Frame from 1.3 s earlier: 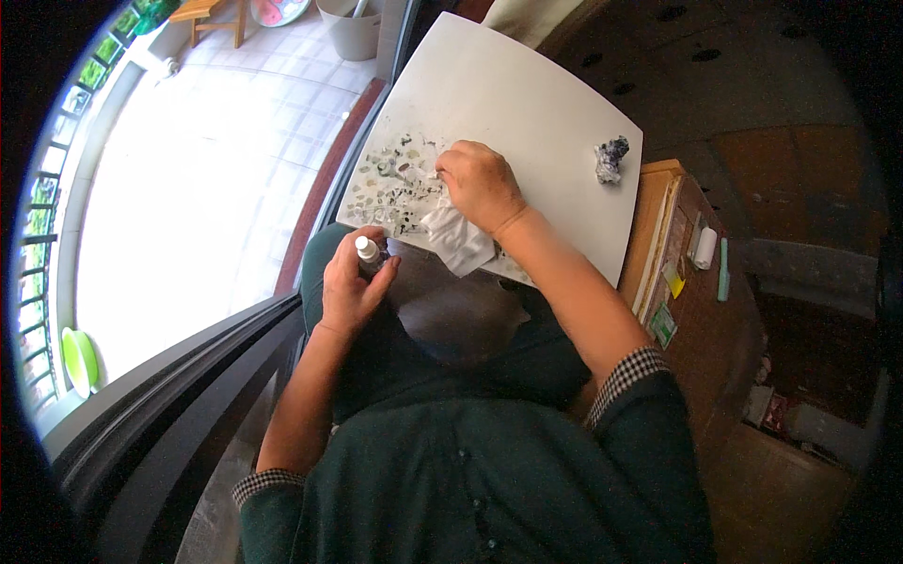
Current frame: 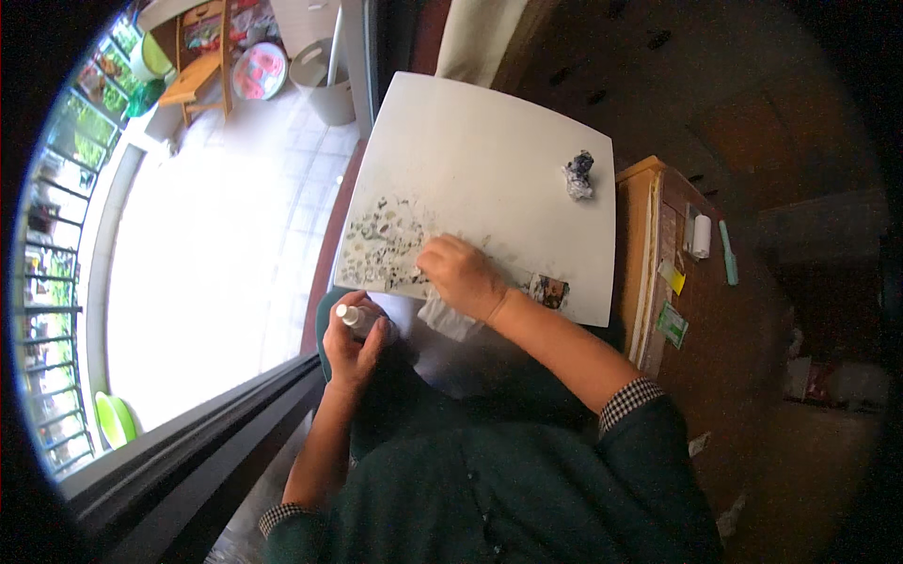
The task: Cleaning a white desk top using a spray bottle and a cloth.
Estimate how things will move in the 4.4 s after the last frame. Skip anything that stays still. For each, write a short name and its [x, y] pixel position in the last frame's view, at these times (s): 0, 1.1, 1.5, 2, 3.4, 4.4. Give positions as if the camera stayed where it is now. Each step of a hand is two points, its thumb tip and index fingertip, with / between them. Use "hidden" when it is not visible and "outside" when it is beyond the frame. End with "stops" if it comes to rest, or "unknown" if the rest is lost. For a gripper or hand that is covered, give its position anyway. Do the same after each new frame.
small spray bottle with blue label: [360, 320] [462, 106] stops
white wiping cloth: [446, 310] [468, 288] [489, 271] [488, 277] [450, 237] [420, 258]
left hand: [381, 313]/[362, 286] [346, 168]/[334, 152] [324, 212]/[331, 218] [342, 211]/[343, 221] stops
right hand: [432, 268]/[428, 266] [470, 239]/[466, 232] [508, 223]/[503, 212] [501, 244]/[497, 220] [449, 245]/[443, 227] [436, 253]/[433, 251]

